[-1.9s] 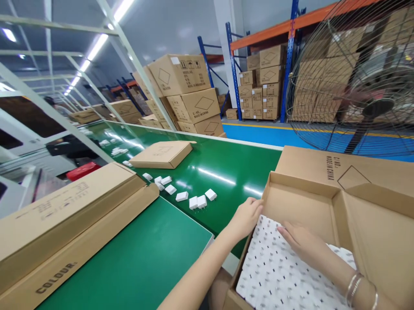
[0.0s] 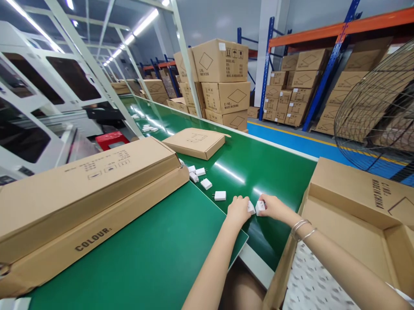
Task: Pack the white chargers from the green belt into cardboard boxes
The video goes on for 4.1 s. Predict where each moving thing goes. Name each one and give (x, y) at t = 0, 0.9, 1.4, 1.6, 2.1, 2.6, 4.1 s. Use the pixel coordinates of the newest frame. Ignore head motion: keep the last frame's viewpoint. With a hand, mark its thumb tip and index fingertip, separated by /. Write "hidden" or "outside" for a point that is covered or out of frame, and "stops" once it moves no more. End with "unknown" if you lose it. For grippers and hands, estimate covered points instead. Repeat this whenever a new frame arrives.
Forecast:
bunch of three white chargers: (257, 208) (266, 226) outside outside outside outside (395, 265)
white charger: (220, 195) (231, 201) (237, 204) (237, 208) (240, 212) (335, 281) hidden
left hand: (249, 214)/(249, 205) (233, 196)/(237, 193) (234, 199)/(239, 198) (234, 198)/(239, 197) (236, 215)/(238, 207) (305, 276)/(319, 260) unknown
right hand: (261, 214)/(259, 206) (262, 210)/(256, 215) (338, 273)/(323, 299) (342, 278)/(329, 307) (338, 272)/(326, 299) (345, 270)/(329, 294) (381, 258)/(376, 269)

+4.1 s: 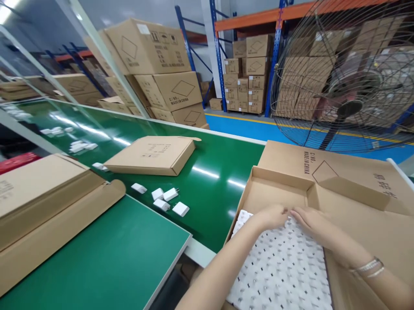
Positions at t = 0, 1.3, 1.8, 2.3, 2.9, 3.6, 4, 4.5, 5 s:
pair of white chargers: (180, 208) (180, 208) (224, 202) (221, 204) (216, 209) (277, 212) (276, 216) hidden hidden
white charger: (158, 195) (158, 195) (158, 195) (158, 195) (158, 195) (158, 195) (158, 195) (149, 210) (125, 211)
pair of white chargers: (162, 205) (162, 205) (162, 205) (162, 205) (162, 205) (162, 205) (162, 205) (162, 205) (167, 216)
right hand: (293, 212)/(294, 221) (293, 217)/(290, 218) (293, 219)/(290, 218) (293, 216)/(289, 219) (293, 218)/(290, 220) (294, 216)/(290, 221) (295, 216)/(291, 216) (207, 202)/(214, 208) (192, 216)/(206, 219)

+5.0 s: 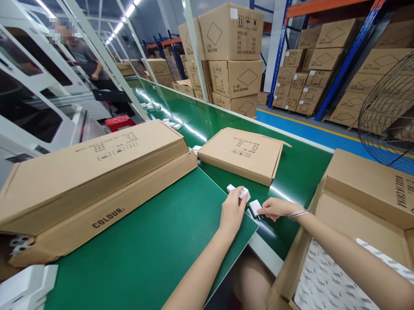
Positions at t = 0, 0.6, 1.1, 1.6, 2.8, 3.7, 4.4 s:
flat closed cardboard box: (241, 154) (241, 154) (251, 158) hidden hidden hidden hidden
white charger: (244, 195) (248, 202) (216, 220) (93, 279) (82, 309) stops
pair of white chargers: (255, 208) (261, 213) (252, 209) (252, 209) (261, 217) (274, 221) (376, 290)
left hand: (245, 195)/(246, 188) (249, 203)/(251, 198) (223, 225)/(217, 214) (125, 253)/(121, 240) (191, 181)/(190, 176) (266, 231)/(266, 226) (263, 220)/(271, 221)
right hand: (256, 211)/(268, 218) (263, 219)/(270, 214) (275, 179)/(275, 182) unknown

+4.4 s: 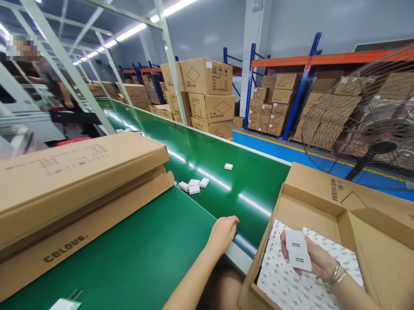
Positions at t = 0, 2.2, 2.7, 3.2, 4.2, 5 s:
pair of white chargers: (228, 166) (228, 166) (220, 163) (202, 180) (277, 213) (272, 199)
right hand: (304, 237)/(277, 238) (245, 177)/(244, 173) (237, 175)/(236, 173) (226, 194)/(223, 195) (283, 223)/(270, 232) (277, 208)/(280, 215)

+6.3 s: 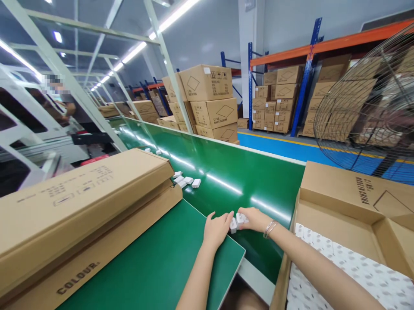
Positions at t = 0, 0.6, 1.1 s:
bunch of three white chargers: (238, 221) (255, 223) (326, 280)
left hand: (232, 214)/(233, 220) (221, 208)/(227, 214) (222, 211)/(226, 216)
right hand: (242, 230)/(240, 216) (250, 216)/(247, 220) (327, 244)/(307, 260)

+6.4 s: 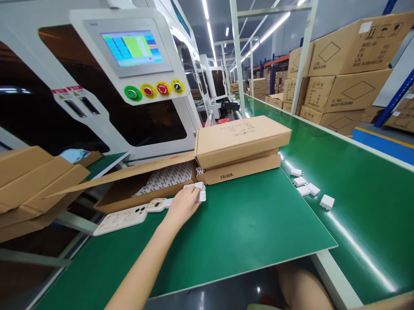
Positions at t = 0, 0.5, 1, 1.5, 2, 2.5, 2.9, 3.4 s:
white charger: (327, 202) (327, 202) (327, 202) (348, 219) (352, 223) (357, 228) (362, 239) (360, 237)
white charger: (303, 190) (303, 190) (303, 190) (321, 207) (321, 201) (323, 214) (342, 229) (337, 233)
stack of white chargers: (197, 192) (198, 192) (202, 194) (206, 191) hidden hidden hidden hidden
left hand: (198, 200)/(201, 194) (195, 201)/(195, 194) (202, 199)/(203, 189) (315, 207)/(312, 206) (316, 198)/(311, 193) (316, 214)/(317, 209) (334, 233)/(338, 222) (328, 227)/(332, 223)

